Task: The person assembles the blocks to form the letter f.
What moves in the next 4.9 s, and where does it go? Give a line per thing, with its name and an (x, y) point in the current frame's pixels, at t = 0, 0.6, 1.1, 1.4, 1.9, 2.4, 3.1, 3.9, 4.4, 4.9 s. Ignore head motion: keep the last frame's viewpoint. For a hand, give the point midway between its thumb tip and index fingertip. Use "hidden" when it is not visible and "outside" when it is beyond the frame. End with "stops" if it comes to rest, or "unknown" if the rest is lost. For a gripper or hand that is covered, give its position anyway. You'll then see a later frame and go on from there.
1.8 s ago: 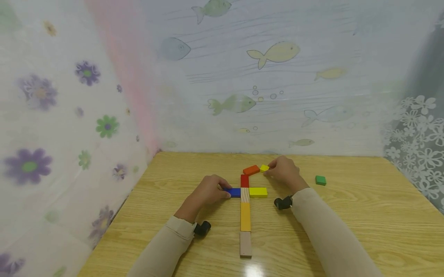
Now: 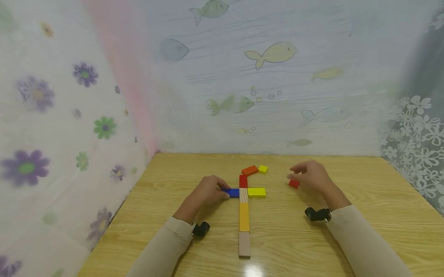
small red square block: (294, 184) (294, 182) (293, 183) (293, 183) (290, 180) (283, 174) (275, 172) (271, 174) stops
right hand: (286, 173) (289, 181) (290, 183) (289, 183) (286, 180) (279, 175) (272, 172) (268, 175) stops

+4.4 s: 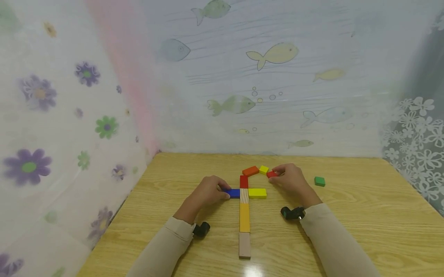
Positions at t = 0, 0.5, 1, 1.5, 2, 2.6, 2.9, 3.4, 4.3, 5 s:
small green square block: (319, 181) (319, 181) (319, 181) (319, 181) (319, 181) (319, 181) (319, 181) (319, 181) (312, 178) (294, 174)
right hand: (268, 175) (268, 174) (268, 174) (269, 174) (280, 177) (305, 175) (314, 176) (316, 180) (309, 178) (291, 173)

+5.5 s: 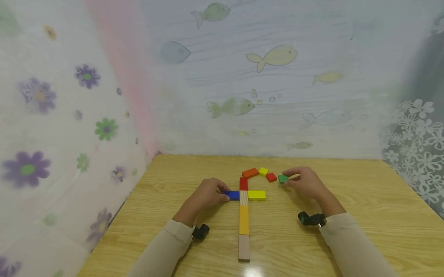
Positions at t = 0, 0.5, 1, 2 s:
small green square block: (283, 178) (279, 184) (275, 186) (275, 184)
right hand: (280, 178) (278, 183) (273, 185) (273, 184)

